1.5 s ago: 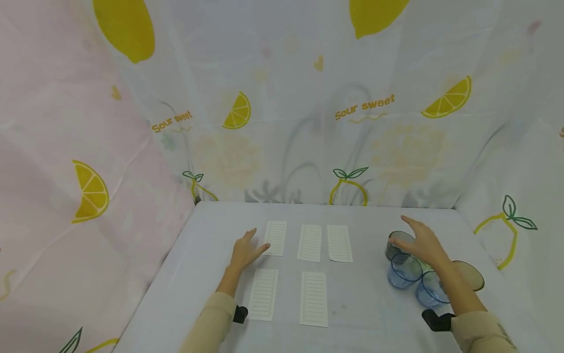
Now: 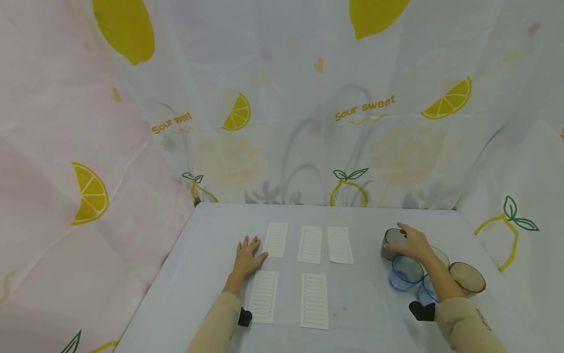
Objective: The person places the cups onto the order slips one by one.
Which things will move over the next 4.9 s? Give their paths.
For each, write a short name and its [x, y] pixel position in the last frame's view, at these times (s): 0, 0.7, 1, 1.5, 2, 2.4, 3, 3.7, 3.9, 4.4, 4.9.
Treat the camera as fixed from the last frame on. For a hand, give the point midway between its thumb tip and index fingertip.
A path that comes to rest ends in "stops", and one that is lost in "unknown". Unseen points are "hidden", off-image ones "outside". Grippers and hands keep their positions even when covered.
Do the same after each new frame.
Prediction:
gray glass cup: [393, 243] [366, 233] [349, 230] [330, 226] [314, 223] [299, 221] [283, 225] [276, 228] stops
right hand: [388, 237] [361, 229] [344, 225] [326, 223] [309, 219] [293, 217] [279, 221] [271, 225] stops

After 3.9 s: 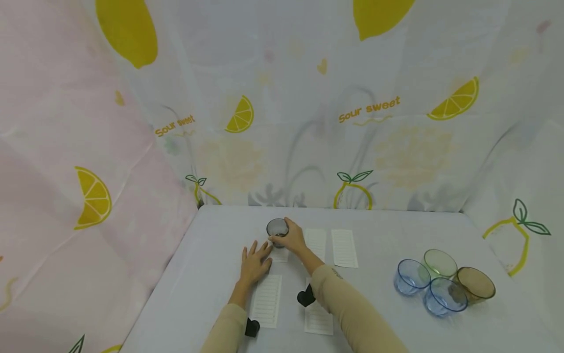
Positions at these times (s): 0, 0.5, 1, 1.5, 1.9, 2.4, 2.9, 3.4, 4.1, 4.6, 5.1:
blue glass cup: [412, 277] [412, 277] [412, 277] [412, 277] [412, 277] [412, 277] [412, 277] [412, 277] [410, 277] [408, 274] [393, 266]
right hand: [273, 228] [274, 229] [276, 230] [323, 239] [383, 246] [410, 260] [409, 264] [404, 258] [402, 275] [401, 270] [388, 260]

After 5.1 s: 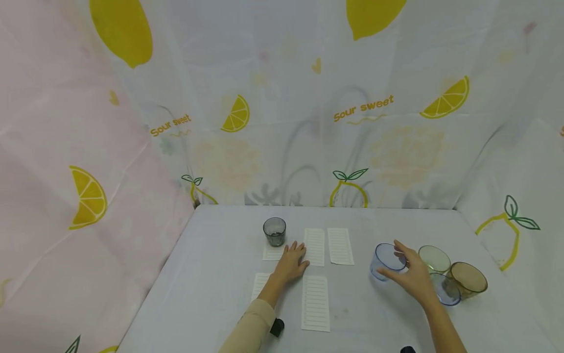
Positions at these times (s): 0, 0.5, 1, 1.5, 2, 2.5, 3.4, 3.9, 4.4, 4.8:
blue glass cup: [388, 262] [368, 251] [342, 235] [326, 230] [315, 234] stops
right hand: [383, 256] [363, 245] [337, 230] [320, 224] [310, 228] [309, 230] [310, 233] [340, 237] [410, 244] [430, 262]

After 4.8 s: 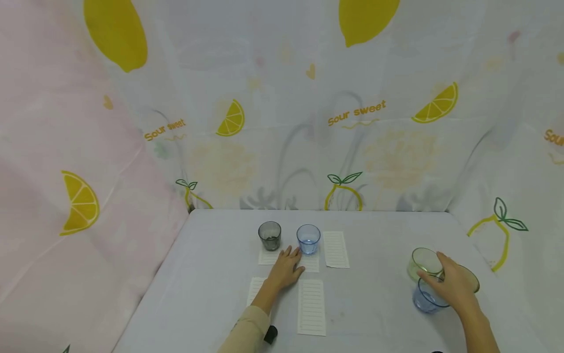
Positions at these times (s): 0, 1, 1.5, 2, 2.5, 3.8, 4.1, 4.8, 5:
light green glass cup: [424, 264] [422, 263] [421, 263] [421, 263] [420, 263] [390, 244] [372, 239] [351, 239] [347, 240]
left hand: [297, 261] [299, 262] [317, 262] [325, 262] [331, 265] stops
right hand: [423, 264] [419, 260] [419, 259] [418, 260] [417, 260] [388, 239] [369, 235] [347, 235] [343, 236]

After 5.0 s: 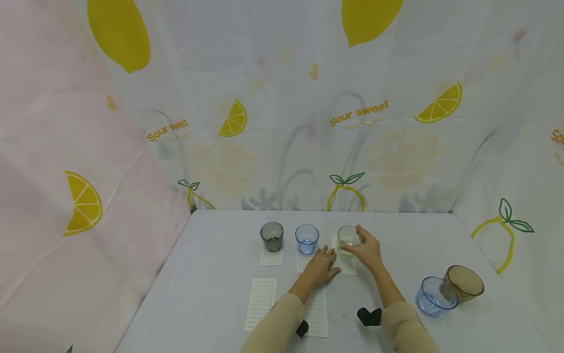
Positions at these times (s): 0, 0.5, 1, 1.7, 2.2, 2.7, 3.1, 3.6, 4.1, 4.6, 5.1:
right hand: [345, 236] [341, 237] [340, 236] [344, 236] [381, 245] [441, 274] [444, 291] [466, 304] [451, 300] [440, 298] [439, 296]

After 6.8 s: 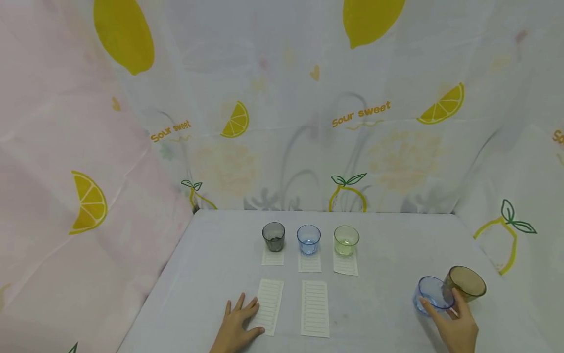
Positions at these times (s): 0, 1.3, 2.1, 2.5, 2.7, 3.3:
blue glass cup: [434, 295] [351, 274] [301, 271] [288, 274] [284, 277] [276, 284]
right hand: [437, 295] [351, 273] [299, 272] [285, 274] [280, 276] [271, 282]

